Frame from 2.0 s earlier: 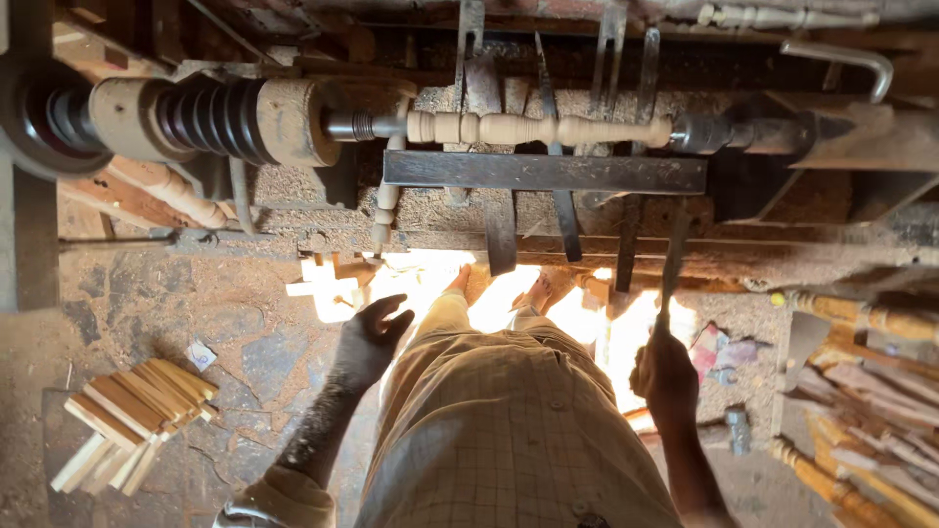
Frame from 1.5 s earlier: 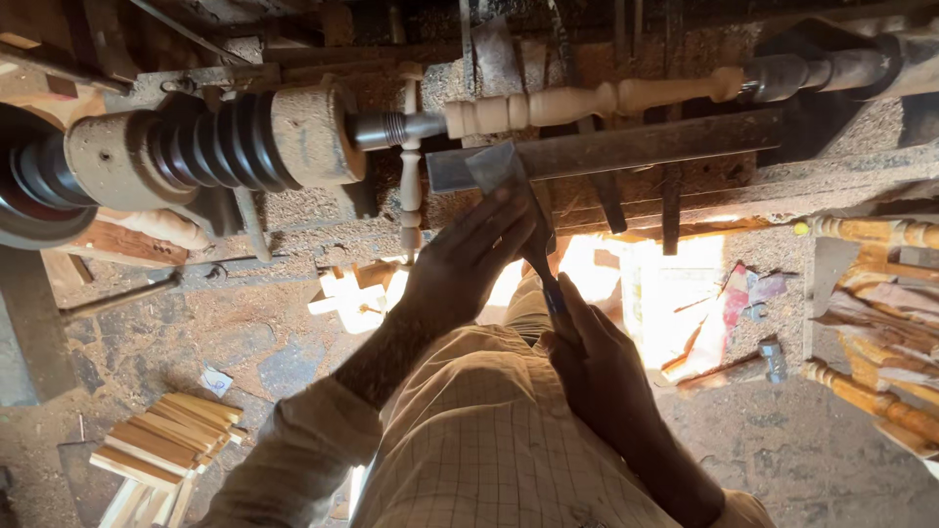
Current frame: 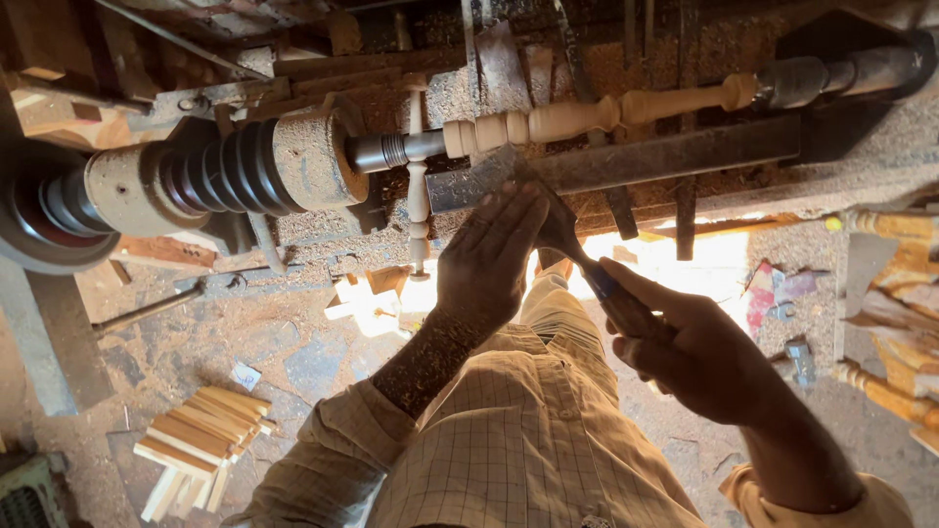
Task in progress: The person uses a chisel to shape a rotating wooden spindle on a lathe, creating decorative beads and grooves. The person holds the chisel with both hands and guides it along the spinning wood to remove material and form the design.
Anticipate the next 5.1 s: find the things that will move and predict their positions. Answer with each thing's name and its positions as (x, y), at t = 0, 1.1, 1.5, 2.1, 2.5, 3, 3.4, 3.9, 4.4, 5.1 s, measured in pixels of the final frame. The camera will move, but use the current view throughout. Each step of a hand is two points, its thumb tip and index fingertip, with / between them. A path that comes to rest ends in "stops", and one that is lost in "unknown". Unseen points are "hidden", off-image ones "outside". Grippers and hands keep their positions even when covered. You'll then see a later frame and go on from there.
wide flat chisel with blue-banded handle: (584, 264) (578, 272) (521, 285) (517, 275) (550, 273) (589, 252) (563, 274) (615, 246) (596, 254) (550, 272)
left hand: (526, 238)/(539, 203) (538, 271)/(549, 228) (494, 239)/(513, 214) (495, 231)/(508, 202) (511, 224)/(524, 204) (526, 230)/(539, 190) (529, 231)/(544, 199) (556, 237)/(560, 195) (548, 234)/(550, 197) (537, 225)/(556, 189)
right hand: (623, 348)/(610, 260) (605, 348)/(595, 289) (519, 386)/(546, 291) (511, 379)/(538, 288) (568, 362)/(570, 277) (647, 333)/(610, 256) (578, 361)/(582, 275) (676, 326)/(633, 240) (644, 336)/(608, 258) (528, 365)/(567, 280)

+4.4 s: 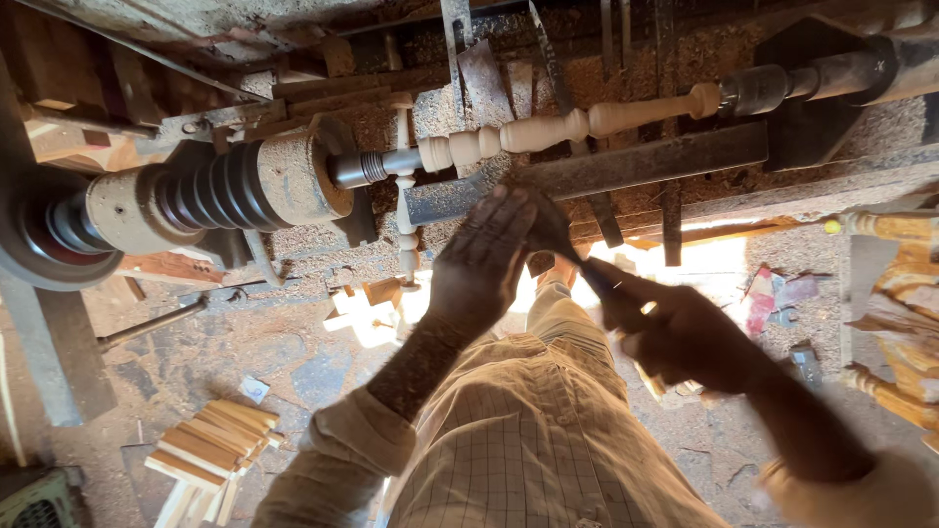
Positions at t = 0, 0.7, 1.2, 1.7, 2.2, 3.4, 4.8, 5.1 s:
wide flat chisel with blue-banded handle: (578, 263) (531, 281) (490, 279) (568, 285) (522, 282) (585, 271) stops
left hand: (531, 243)/(531, 208) (519, 236)/(535, 200) (509, 231)/(529, 200) (556, 235)/(582, 207) (523, 232)/(551, 198) (552, 247)/(566, 186) (552, 246)/(556, 190) (561, 248)/(564, 186)
right hand: (625, 343)/(591, 266) (509, 373)/(548, 288) (433, 360)/(504, 271) (546, 376)/(583, 277) (480, 364)/(529, 262) (592, 348)/(590, 252) stops

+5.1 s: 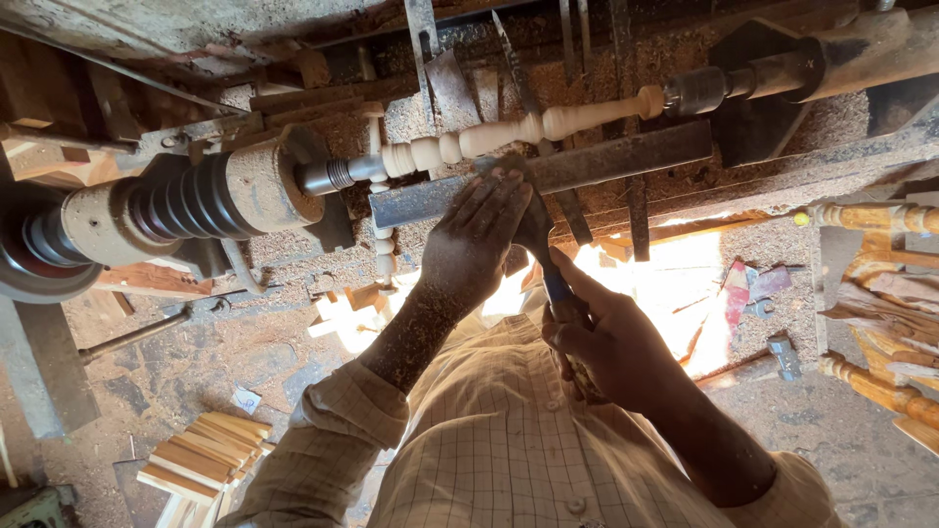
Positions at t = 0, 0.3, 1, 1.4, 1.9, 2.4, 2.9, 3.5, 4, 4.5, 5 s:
wide flat chisel with blue-banded handle: (546, 264) (556, 256) (626, 235) (649, 194) (640, 193) (621, 238) (621, 249) (587, 260) (532, 262) (620, 254) (579, 255)
left hand: (529, 247)/(526, 188) (521, 224)/(531, 182) (554, 217)/(562, 173) (569, 209)/(571, 166) (565, 177)/(569, 155) (550, 220)/(560, 186) (578, 222)/(598, 175) (557, 224)/(585, 185) (534, 221)/(562, 189) (591, 234)/(604, 187) (553, 216)/(586, 189)
right hand: (556, 335)/(554, 246) (563, 324)/(563, 242) (656, 286)/(650, 242) (699, 228)/(678, 188) (710, 225)/(668, 172) (655, 296)/(643, 238) (624, 319)/(645, 261) (563, 335)/(602, 269) (481, 321)/(549, 246) (618, 339)/(637, 248) (554, 344)/(594, 253)

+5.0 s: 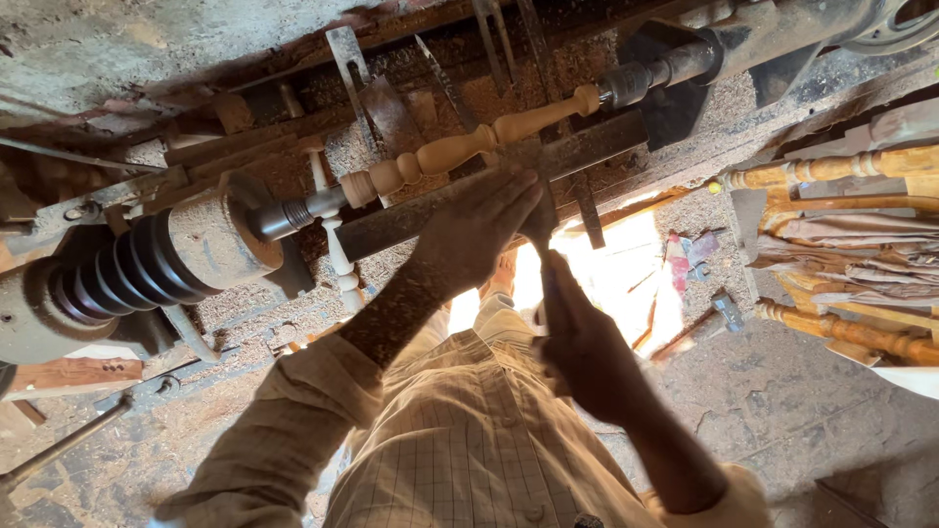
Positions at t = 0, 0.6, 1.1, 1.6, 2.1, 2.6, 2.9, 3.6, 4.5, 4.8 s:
wide flat chisel with blue-banded handle: (544, 254) (548, 263) (629, 206) (619, 157) stops
long narrow dark steel chisel: (580, 182) (580, 182) (580, 182) (586, 174) (600, 230) (557, 310) (550, 340) (526, 337) (623, 282) (627, 269)
left hand: (510, 223)/(537, 191) (501, 230)/(514, 186) (434, 136)/(435, 122) (437, 143)/(431, 138) (478, 316)/(473, 290) (497, 273)/(498, 227) (512, 234)/(516, 194) (488, 215)/(506, 176) (515, 210)/(503, 181) (511, 206)/(496, 183)
right hand: (539, 344)/(557, 249) (539, 363)/(556, 294) (622, 223)/(616, 247) (573, 197)/(600, 179) (616, 292)/(617, 313) (606, 456)/(599, 455) (578, 471)/(591, 415) (541, 484)/(560, 416) (722, 385)/(709, 331) (734, 362)/(718, 315)

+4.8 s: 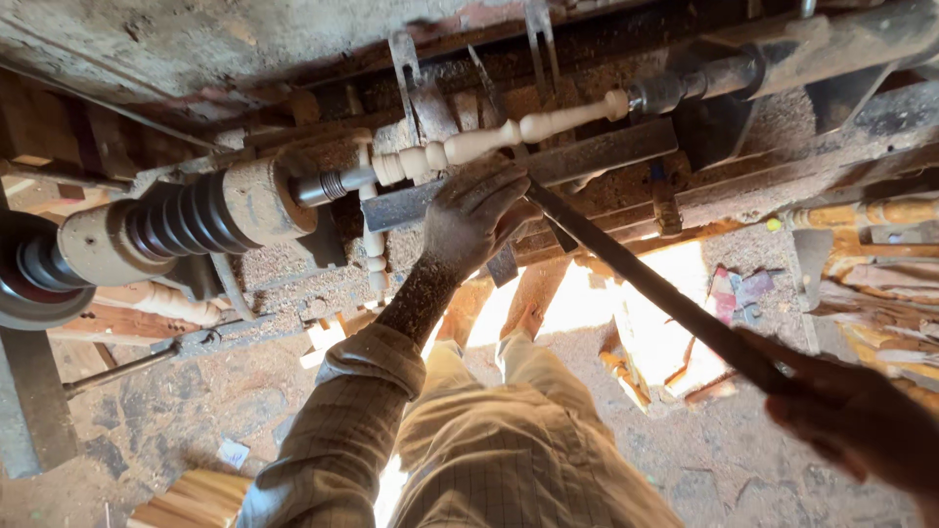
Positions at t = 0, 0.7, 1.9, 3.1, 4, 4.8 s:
long narrow dark steel chisel: (653, 286) (581, 345) (538, 347) (676, 272) (613, 321) (578, 342)
left hand: (539, 208)/(526, 185) (528, 209)/(535, 181) (533, 205)/(551, 176) (543, 193)/(531, 181) (529, 212)/(522, 190) (530, 207)/(532, 181)
right hand: (766, 403)/(755, 352) (608, 516)/(636, 446) (504, 487)/(559, 441) (801, 394)/(793, 327) (680, 476)/(705, 401) (589, 493)/(632, 422)

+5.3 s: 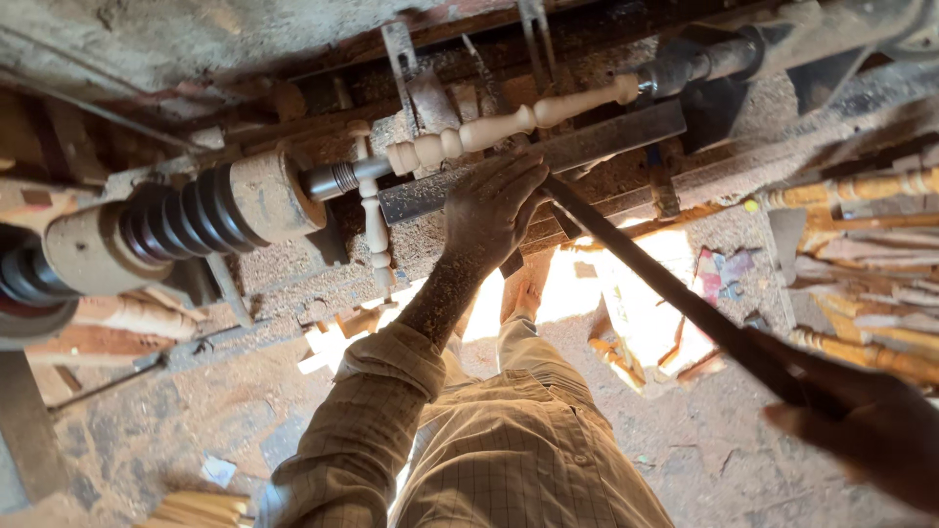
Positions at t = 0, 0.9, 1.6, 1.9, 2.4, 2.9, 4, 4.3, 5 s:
long narrow dark steel chisel: (668, 287) (634, 303) (610, 330) (591, 339) (592, 333) (673, 283) (666, 259) (657, 273) (633, 309)
left hand: (551, 190)/(544, 171) (543, 193)/(546, 169) (538, 189)/(554, 167) (541, 189)/(560, 165) (544, 192)/(568, 166) (554, 183)/(562, 154) (534, 185)/(534, 157) (536, 187)/(539, 155) (540, 185)/(553, 158)
right hand: (755, 414)/(756, 343) (721, 472)/(738, 396) (636, 493)/(677, 422) (599, 490)/(648, 425) (599, 478)/(648, 416) (763, 418)/(764, 346) (770, 363)/(760, 301) (751, 385)/(751, 318) (689, 449)/(713, 381)

